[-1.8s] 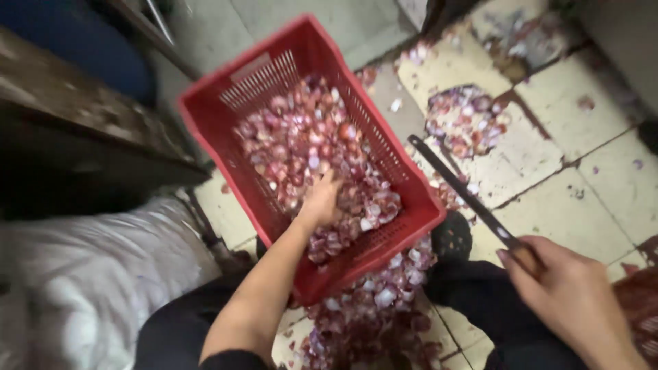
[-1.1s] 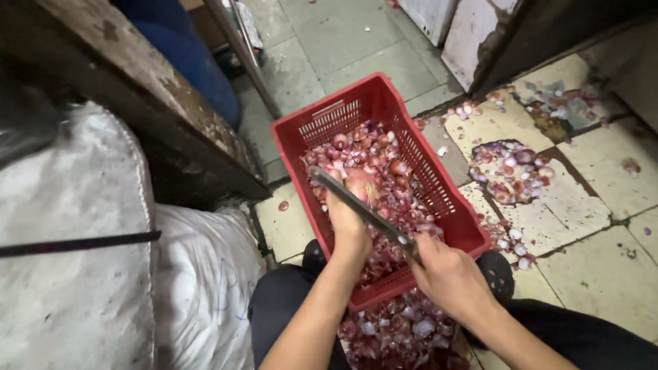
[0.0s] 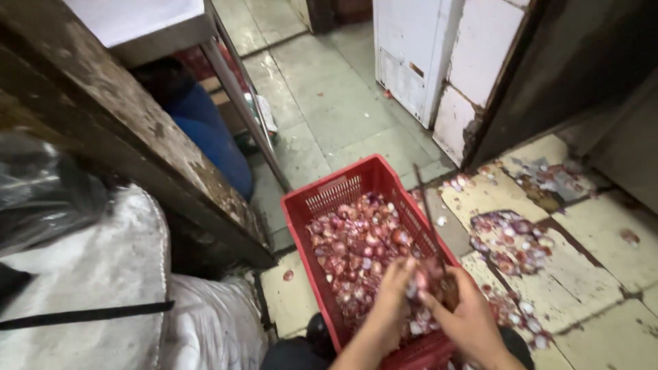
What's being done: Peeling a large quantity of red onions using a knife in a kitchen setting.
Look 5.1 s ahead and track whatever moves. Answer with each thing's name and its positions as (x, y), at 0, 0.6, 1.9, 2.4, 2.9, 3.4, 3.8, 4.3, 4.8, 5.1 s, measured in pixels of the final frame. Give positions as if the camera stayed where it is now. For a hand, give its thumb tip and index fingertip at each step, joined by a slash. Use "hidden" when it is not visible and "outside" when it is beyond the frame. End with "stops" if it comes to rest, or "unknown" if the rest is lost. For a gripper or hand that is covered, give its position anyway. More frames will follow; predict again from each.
long knife with wooden handle: (434, 234) (379, 273) (408, 293) (408, 289) (430, 269) (429, 236) (400, 244) (404, 240) (378, 264) (397, 247)
red onion: (419, 282) (376, 256) (384, 269) (391, 273) (403, 279) (405, 283) (407, 289) (412, 299) (401, 292) (406, 298)
left hand: (409, 261)/(415, 258) (369, 246)/(374, 246) (369, 258)/(368, 246) (368, 263)/(369, 253) (389, 266)/(387, 253) (398, 262)/(406, 266) (402, 265)/(406, 269) (418, 277)/(420, 275) (411, 276)/(410, 277) (409, 274)/(409, 272)
right hand: (422, 296)/(438, 276) (419, 312)/(426, 305) (412, 314)/(418, 312) (414, 304)/(423, 315) (420, 295)/(433, 267) (440, 282)/(446, 284) (420, 302)/(427, 269) (435, 293)/(438, 290) (424, 305)/(435, 310) (426, 302)/(441, 310)

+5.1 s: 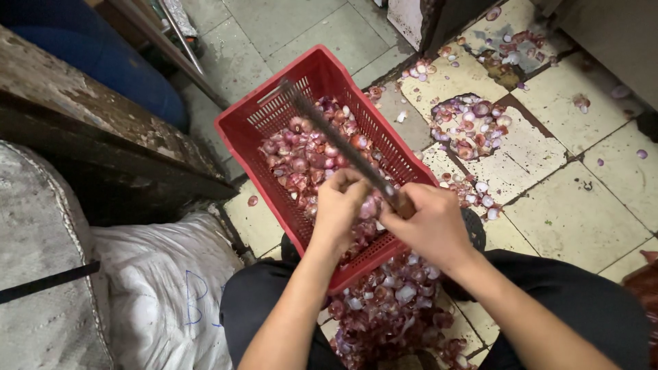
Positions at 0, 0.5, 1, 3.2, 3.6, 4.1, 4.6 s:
long knife with wooden handle: (350, 154) (400, 117) (348, 159) hidden (343, 197) (350, 182) (361, 174)
red onion: hidden hidden hidden hidden (331, 187) (335, 186) (314, 162)
left hand: (368, 181)/(369, 179) (376, 187)/(380, 179) (365, 172)/(371, 171) (373, 231)/(356, 207) (311, 170)/(334, 176) (299, 174)/(318, 168) (323, 152)/(311, 148)
right hand: (386, 208)/(402, 213) (414, 182)/(428, 188) (389, 207)/(385, 171) (587, 243)/(586, 224) (391, 235)/(395, 223) (391, 205)/(398, 203) (395, 215)/(403, 218)

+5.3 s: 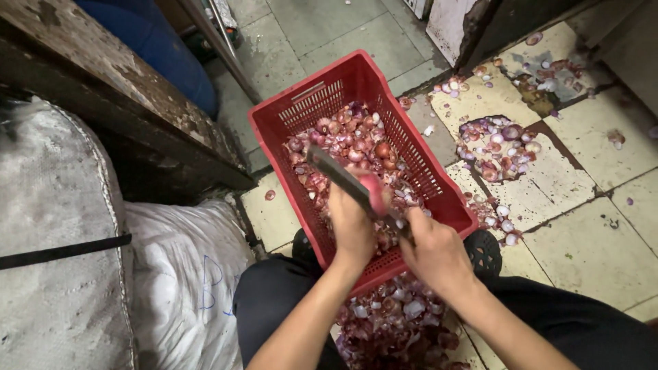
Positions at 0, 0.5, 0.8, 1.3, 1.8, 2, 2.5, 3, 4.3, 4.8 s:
long knife with wooden handle: (362, 196) (381, 206) (378, 196) (393, 187) (426, 178) (377, 178) (409, 146) (428, 134) hidden (463, 217)
red onion: (368, 193) (372, 189) (367, 191) (393, 212) (397, 209) (395, 218) (403, 206) (411, 199) hidden hidden
left hand: (349, 180)/(363, 183) (353, 165)/(376, 168) (347, 168)/(361, 167) (381, 195)/(382, 181) (388, 187)/(388, 181) (399, 189)/(387, 174) (403, 187)/(401, 190) (429, 203)/(425, 181) (374, 215)/(361, 205) (403, 195)/(398, 194)
right hand: (407, 233)/(416, 223) (396, 241)/(403, 240) (390, 254)/(397, 252) (409, 235)/(411, 197) (420, 219)/(419, 212) (409, 221)/(420, 215) (428, 192)/(441, 187) (451, 187)/(472, 191) unknown

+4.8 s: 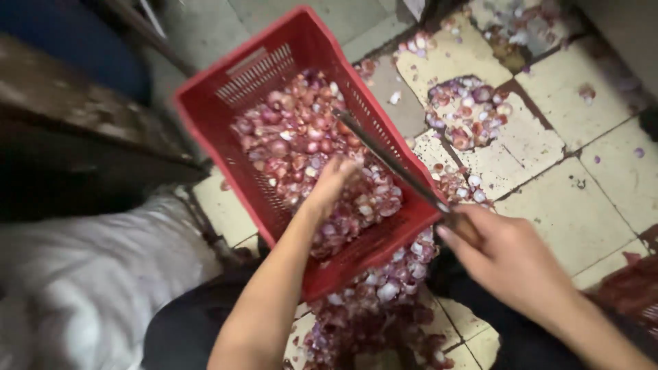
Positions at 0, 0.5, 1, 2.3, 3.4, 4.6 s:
long knife with wooden handle: (409, 179) (306, 185) (333, 156) (309, 173) (314, 155) (351, 113)
red onion: (350, 169) (295, 166) (258, 150) (272, 148) (312, 156) (334, 170)
left hand: (357, 159)/(354, 158) (276, 154)/(280, 147) (216, 140)/(241, 127) (244, 117)/(263, 133) (276, 131)/(312, 133) (328, 138)/(335, 146)
right hand: (441, 232)/(455, 229) (355, 229)/(364, 219) (377, 209)/(383, 209) (360, 213)/(367, 212) (342, 203)/(356, 204) (359, 178)/(362, 168)

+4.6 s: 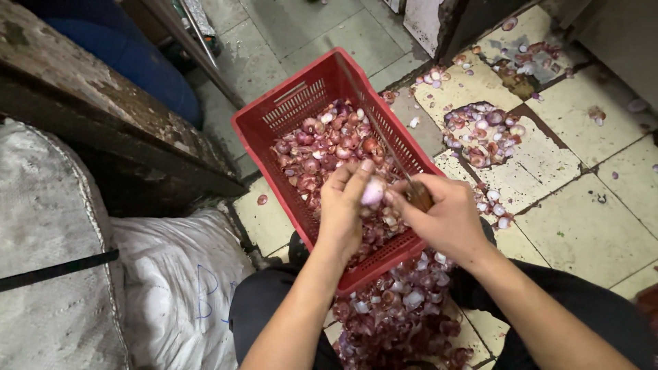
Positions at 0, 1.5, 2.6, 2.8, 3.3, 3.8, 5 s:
long knife with wooden handle: (387, 144) (352, 178) (337, 194) (379, 150) (383, 176) (341, 195) (428, 182)
red onion: (371, 191) (361, 191) (349, 188) (343, 191) (344, 195) (344, 196) (418, 224)
left hand: (367, 164)/(372, 171) (350, 164)/(366, 170) (319, 173)/(337, 173) (311, 170)/(334, 172) (321, 172)/(339, 177) (327, 164)/(340, 173) (409, 198)/(417, 200)
right hand: (394, 197)/(395, 189) (394, 222)/(388, 208) (388, 230)/(398, 222) (410, 191)/(423, 200) (410, 195)/(417, 202) (392, 224)/(399, 216) (423, 216)/(428, 233)

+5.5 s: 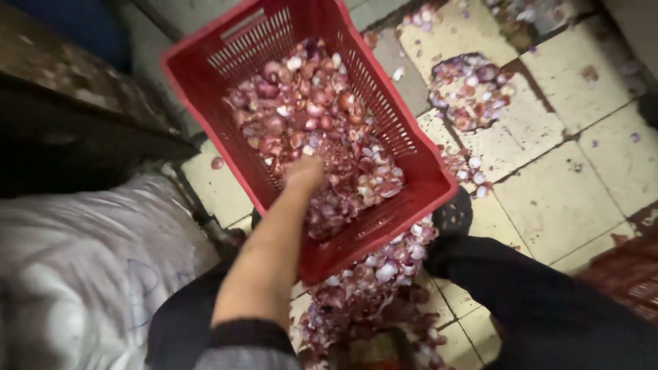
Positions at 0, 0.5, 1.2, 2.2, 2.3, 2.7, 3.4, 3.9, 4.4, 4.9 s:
long knife with wooden handle: hidden hidden (318, 143) (343, 96) (378, 108) (357, 105) (312, 132) (362, 112) (330, 109) (323, 127)
red onion: hidden hidden (284, 97) (320, 137) (295, 126) (299, 110) (300, 101) (213, 118) (319, 112) (298, 104)
left hand: (321, 170)/(318, 171) (352, 187)/(352, 166) (267, 77)/(285, 79) (277, 101)/(307, 100) (259, 88)/(295, 94) (301, 81)/(288, 85) (272, 88)/(286, 82) (164, 80)/(198, 80) (284, 74)/(321, 84) (278, 84)/(271, 72)

